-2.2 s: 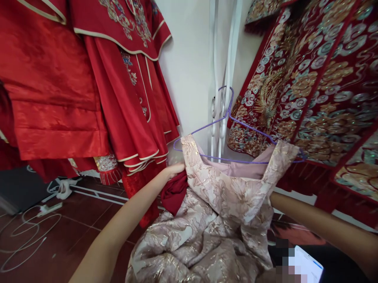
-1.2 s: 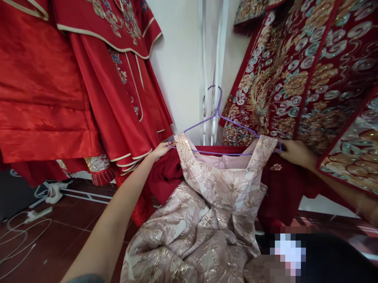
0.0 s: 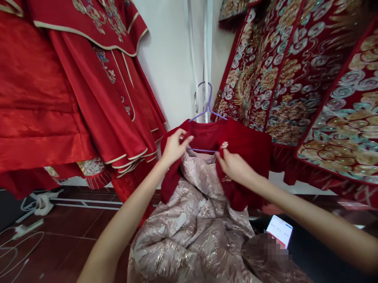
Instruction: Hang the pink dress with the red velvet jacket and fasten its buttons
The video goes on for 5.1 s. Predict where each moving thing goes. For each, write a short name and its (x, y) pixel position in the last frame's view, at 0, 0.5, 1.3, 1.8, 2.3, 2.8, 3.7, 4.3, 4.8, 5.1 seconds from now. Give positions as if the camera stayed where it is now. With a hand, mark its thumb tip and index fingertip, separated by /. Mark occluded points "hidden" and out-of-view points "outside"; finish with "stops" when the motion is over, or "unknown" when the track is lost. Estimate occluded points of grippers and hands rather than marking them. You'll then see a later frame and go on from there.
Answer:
red velvet jacket: (227, 149) (221, 162) (219, 163) (219, 163) (218, 163) (218, 163) (218, 158) (216, 161) stops
left hand: (192, 138)/(189, 138) (209, 145)/(206, 140) (207, 151)/(209, 146) (213, 147)/(210, 147) (210, 148)/(211, 148) (217, 151)/(215, 148) (222, 170)/(222, 170) (186, 163)/(186, 161) stops
right hand: (218, 157)/(219, 157) (219, 152)/(227, 140) (217, 147)/(216, 143) (216, 145)/(216, 141) (214, 146)/(214, 140) (217, 147)/(217, 138) (212, 189)/(215, 174) (203, 180)/(199, 174) (194, 162)/(191, 159) (195, 163)/(192, 159)

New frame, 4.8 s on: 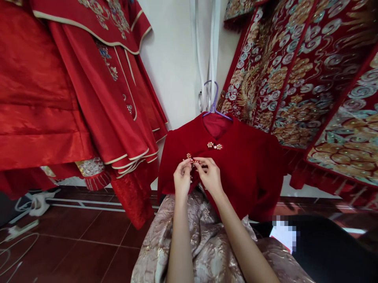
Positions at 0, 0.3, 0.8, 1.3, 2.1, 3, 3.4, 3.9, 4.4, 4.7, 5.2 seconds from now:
left hand: (190, 164)/(190, 160) (191, 164)/(191, 160) (191, 165)/(189, 161) (191, 165)/(191, 162) (194, 189)/(196, 185) (196, 187)/(194, 184) (193, 187)/(194, 184) (176, 169)/(176, 167) (192, 194)/(194, 186) (192, 195)/(196, 187) (192, 190)/(196, 188)
right hand: (198, 163)/(194, 160) (199, 164)/(195, 160) (196, 163)/(192, 159) (197, 162)/(195, 158) (204, 190)/(204, 185) (198, 183)/(199, 183) (198, 183)/(199, 183) (218, 178)/(219, 173) (211, 180)/(211, 179) (204, 187)/(203, 183) (200, 187)/(202, 185)

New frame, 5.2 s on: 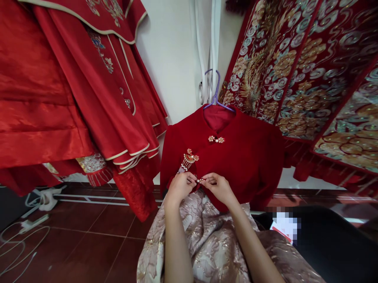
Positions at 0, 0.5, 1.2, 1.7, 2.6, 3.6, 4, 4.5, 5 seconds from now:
left hand: (194, 184)/(198, 182) (199, 184)/(197, 182) (192, 159)/(192, 159) (194, 155)/(195, 155) (195, 155)/(196, 154) (219, 141)/(217, 141) stops
right hand: (202, 181)/(204, 179) (202, 182)/(203, 179) (219, 188)/(217, 185) (217, 186)/(215, 184) (215, 187)/(212, 184) (232, 201)/(230, 199) (232, 201)/(230, 198) (229, 199)/(228, 197) (230, 198)/(228, 197)

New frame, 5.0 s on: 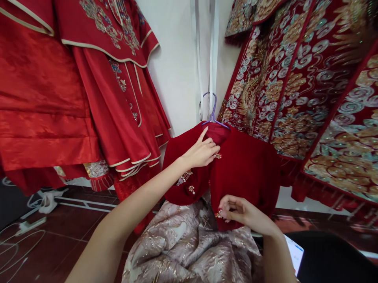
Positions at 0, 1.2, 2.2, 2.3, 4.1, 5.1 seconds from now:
red velvet jacket: (221, 172) (222, 172) (225, 155) (222, 148) (203, 147) (202, 157)
left hand: (215, 155)/(215, 156) (217, 152)/(217, 155) (184, 150)/(181, 149) (179, 147)/(176, 146) (155, 114)/(158, 120) (165, 172)/(163, 164)
right hand: (222, 213)/(221, 212) (221, 215)/(220, 214) (229, 161)/(245, 138) (240, 163)/(253, 139) (258, 145)/(252, 141) (244, 141)/(242, 140)

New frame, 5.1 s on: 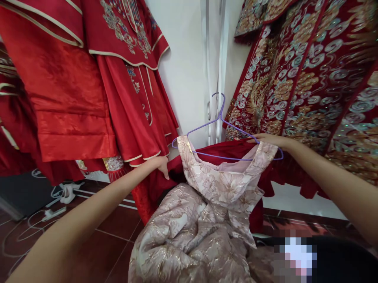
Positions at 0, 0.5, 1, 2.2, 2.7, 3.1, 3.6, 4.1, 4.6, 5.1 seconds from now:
red velvet jacket: (210, 155) (183, 196) (184, 203) stops
pink brocade dress: (206, 219) (206, 219) (217, 225) (215, 241) (210, 238) (209, 237) (211, 240) (213, 249) (208, 246) (212, 243)
left hand: (175, 168)/(172, 161) (180, 189)/(179, 186) (192, 142)/(187, 133) (202, 163)/(198, 163) (203, 165)/(199, 165) (202, 166)/(198, 167) (202, 166)/(198, 166) (205, 167)/(200, 166) (204, 167)/(200, 167) (201, 160)/(198, 162)
right hand: (253, 140)/(250, 139) (255, 143)/(248, 145) (260, 131)/(260, 143) (276, 169)/(277, 174) (264, 177)/(267, 182) (253, 180)/(251, 181) (307, 172)/(298, 170) (280, 145)/(270, 142) (258, 137)/(259, 140) (258, 144)/(255, 145)

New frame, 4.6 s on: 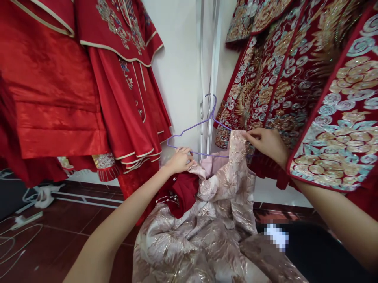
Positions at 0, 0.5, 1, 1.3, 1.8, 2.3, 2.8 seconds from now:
left hand: (196, 163)/(192, 164) (194, 156)/(190, 159) (194, 157)/(193, 159) (172, 151)/(172, 152) (167, 144)/(167, 144) (185, 134)/(186, 137) (185, 136)/(184, 140)
right hand: (244, 136)/(245, 138) (244, 141)/(241, 143) (241, 143)/(237, 136) (245, 140)/(243, 140) (247, 136)/(245, 136) (245, 138)/(243, 136) (244, 124)/(243, 126)

